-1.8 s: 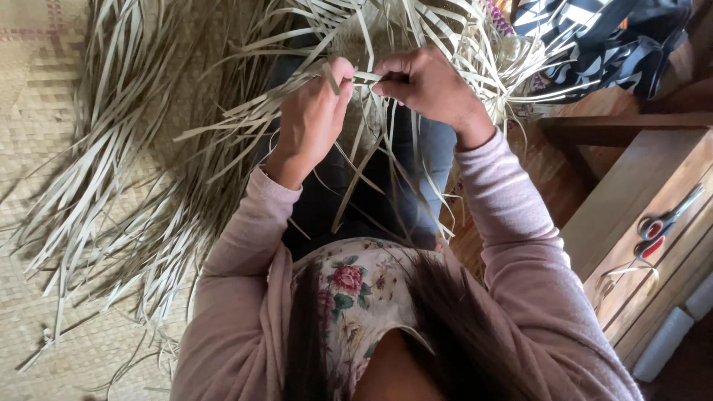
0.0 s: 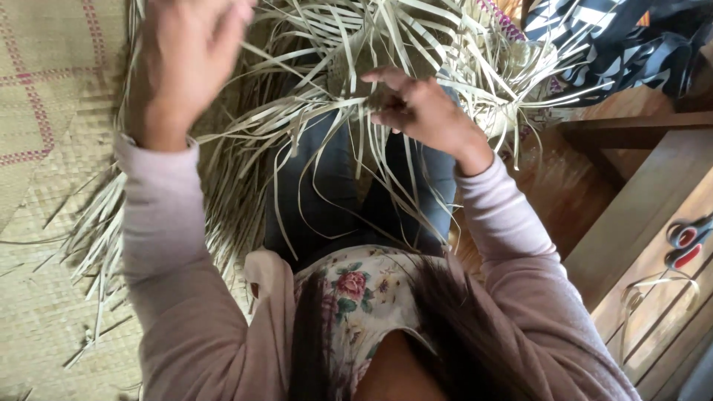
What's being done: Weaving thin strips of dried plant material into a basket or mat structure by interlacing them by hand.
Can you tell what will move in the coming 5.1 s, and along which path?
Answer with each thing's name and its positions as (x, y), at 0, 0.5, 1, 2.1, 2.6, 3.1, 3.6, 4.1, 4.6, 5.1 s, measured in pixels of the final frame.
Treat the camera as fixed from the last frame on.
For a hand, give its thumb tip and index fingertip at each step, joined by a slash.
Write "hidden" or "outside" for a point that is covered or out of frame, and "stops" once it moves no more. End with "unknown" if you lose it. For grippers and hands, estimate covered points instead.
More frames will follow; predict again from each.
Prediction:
partly woven straw basket: (373, 65) (374, 68) (374, 72) (401, 80) (392, 90) (376, 93) (375, 87) (377, 82) (376, 93) (376, 93)
left hand: (263, 22)/(267, 32) (321, 109)/(337, 97) (326, 107)/(317, 111) (365, 140)/(360, 141) (387, 152)/(393, 131) (316, 112)/(347, 143) (391, 131)/(392, 128) (380, 130)/(383, 125) (388, 137)/(389, 137) (367, 130)/(368, 123)
right hand: (375, 111)/(363, 76) (474, 117)/(474, 108) (458, 130)/(457, 119) (439, 153)/(435, 152) (370, 203)/(367, 200) (404, 138)/(403, 135) (400, 128)/(397, 129) (393, 118)/(399, 117) (398, 146)/(396, 133) (401, 139)/(401, 129)

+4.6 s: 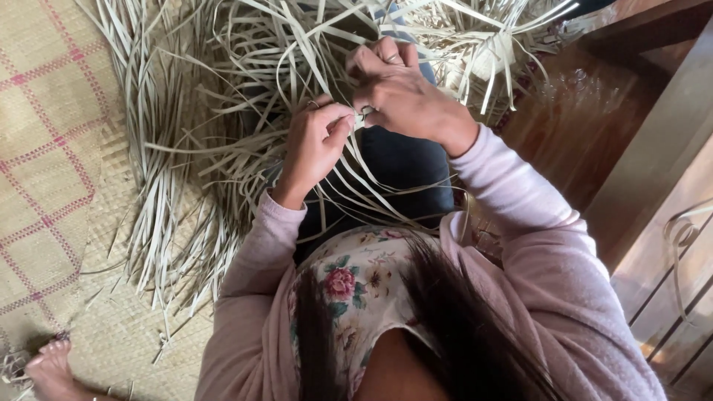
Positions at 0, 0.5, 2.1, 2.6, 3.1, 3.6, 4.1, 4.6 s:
partly woven straw basket: (323, 76) (318, 79) (340, 69) (350, 77) (354, 81) (350, 78) (351, 79) (355, 75)
left hand: (349, 120)/(351, 120) (315, 125)/(312, 117) (333, 137)/(331, 136) (326, 130)/(330, 130) (329, 132)/(329, 130) (329, 131)/(326, 130) (347, 133)/(343, 129) (335, 126)/(337, 125)

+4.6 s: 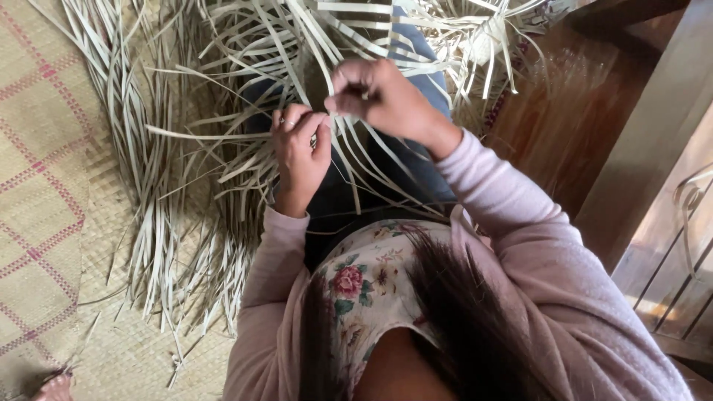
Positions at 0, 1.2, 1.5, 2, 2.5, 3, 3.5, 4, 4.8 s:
left hand: (326, 122)/(327, 120) (337, 118)/(338, 122) (339, 121)/(339, 126) (340, 117)/(337, 113) (336, 116)/(335, 122) (333, 112)/(330, 120) (347, 124)/(340, 122) (342, 120)/(342, 109) (342, 120)/(330, 131)
right hand: (331, 108)/(340, 111) (347, 143)/(357, 134) (354, 123)/(355, 128) (341, 95)/(342, 95) (340, 153)/(349, 148) (349, 138)/(350, 134) (345, 101)/(333, 96) (341, 107)/(343, 107) (354, 142)/(369, 142)

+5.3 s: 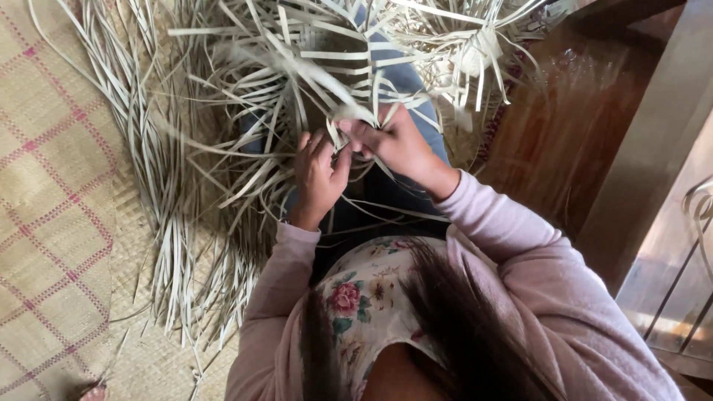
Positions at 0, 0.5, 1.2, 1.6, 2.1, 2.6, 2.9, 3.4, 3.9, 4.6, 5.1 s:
partly woven straw basket: (329, 84) (329, 79) (327, 82) (325, 83) (318, 66) (321, 76) (328, 80) (327, 80) (323, 80) (325, 86) (317, 76)
left hand: (354, 145)/(339, 149) (344, 140)/(343, 142) (349, 135)/(338, 134) (360, 141)/(346, 147) (350, 137)/(346, 139) (359, 134)/(343, 148) (359, 132)/(343, 148) (360, 138)/(348, 145) (353, 132)/(349, 128) (361, 132)/(344, 147) (358, 127)/(351, 131)
right hand: (347, 128)/(343, 134) (337, 128)/(352, 126) (353, 158)/(367, 154) (358, 123)/(360, 136) (349, 124)/(356, 122) (379, 143)/(387, 140) (369, 148)/(378, 154) (358, 117)/(356, 112) (356, 115)/(353, 103) (398, 150)/(404, 142) (497, 61)/(548, 35)

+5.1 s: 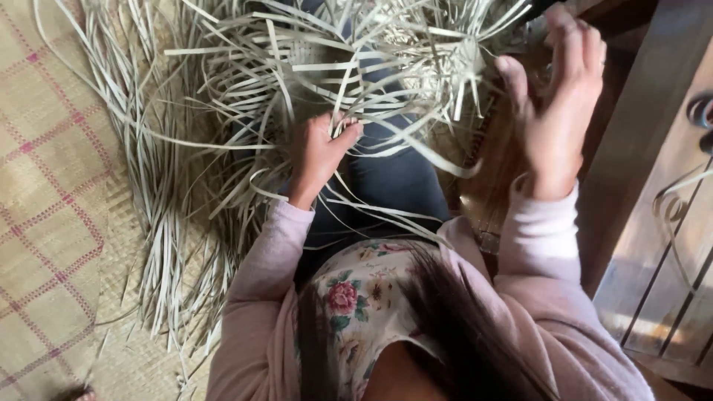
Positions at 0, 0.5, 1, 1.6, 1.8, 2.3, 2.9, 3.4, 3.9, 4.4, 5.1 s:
partly woven straw basket: (320, 78) (323, 78) (323, 84) (319, 91) (320, 92) (315, 96) (320, 100) (330, 102) (332, 103) (335, 100) (342, 98)
left hand: (359, 128)/(352, 132) (353, 120)/(350, 137) (363, 135)/(349, 131) (250, 167)/(271, 179) (296, 162)/(300, 146) (323, 144)/(307, 141) (314, 155)/(320, 153) (323, 154)/(326, 153) (332, 148)/(333, 156) (344, 151)/(342, 156) (344, 145)/(341, 153)
right hand: (493, 67)/(541, 43) (373, 131)/(378, 117) (376, 156)/(352, 156) (412, 100)/(417, 83) (391, 115)/(400, 114) (471, 147)/(488, 153) (315, 136)/(322, 140) (328, 172)/(327, 174) (344, 161)/(356, 168) (351, 130)/(347, 134) (341, 129)/(346, 132)

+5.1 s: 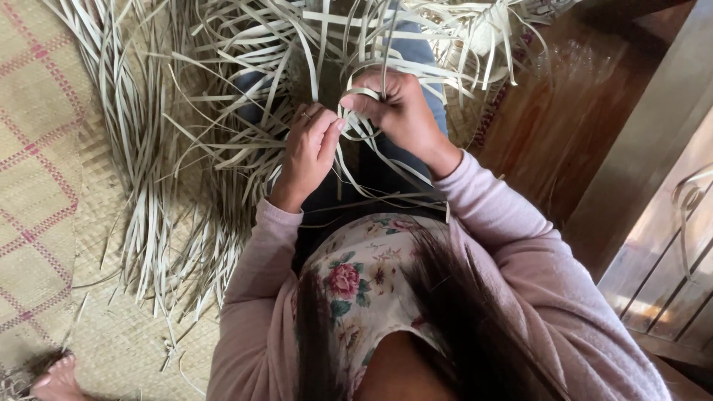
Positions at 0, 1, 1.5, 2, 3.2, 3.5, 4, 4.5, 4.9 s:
partly woven straw basket: (343, 65) (344, 68) (334, 58) (330, 63) (341, 48) (327, 60) (320, 60) (319, 63) (326, 63)
left hand: (342, 119)/(339, 128) (360, 123)/(344, 130) (342, 116)/(334, 127) (340, 126)/(337, 130) (348, 120)/(340, 129) (344, 118)/(334, 126) (337, 112)/(335, 118) (349, 120)/(341, 123) (351, 118)/(350, 122)
right hand: (342, 101)/(347, 105) (358, 121)/(366, 131) (343, 124)/(347, 116) (351, 125)/(359, 102) (369, 120)/(361, 118) (363, 107)/(353, 92) (350, 124)/(359, 119) (376, 115)/(378, 103) (360, 114)/(363, 99)

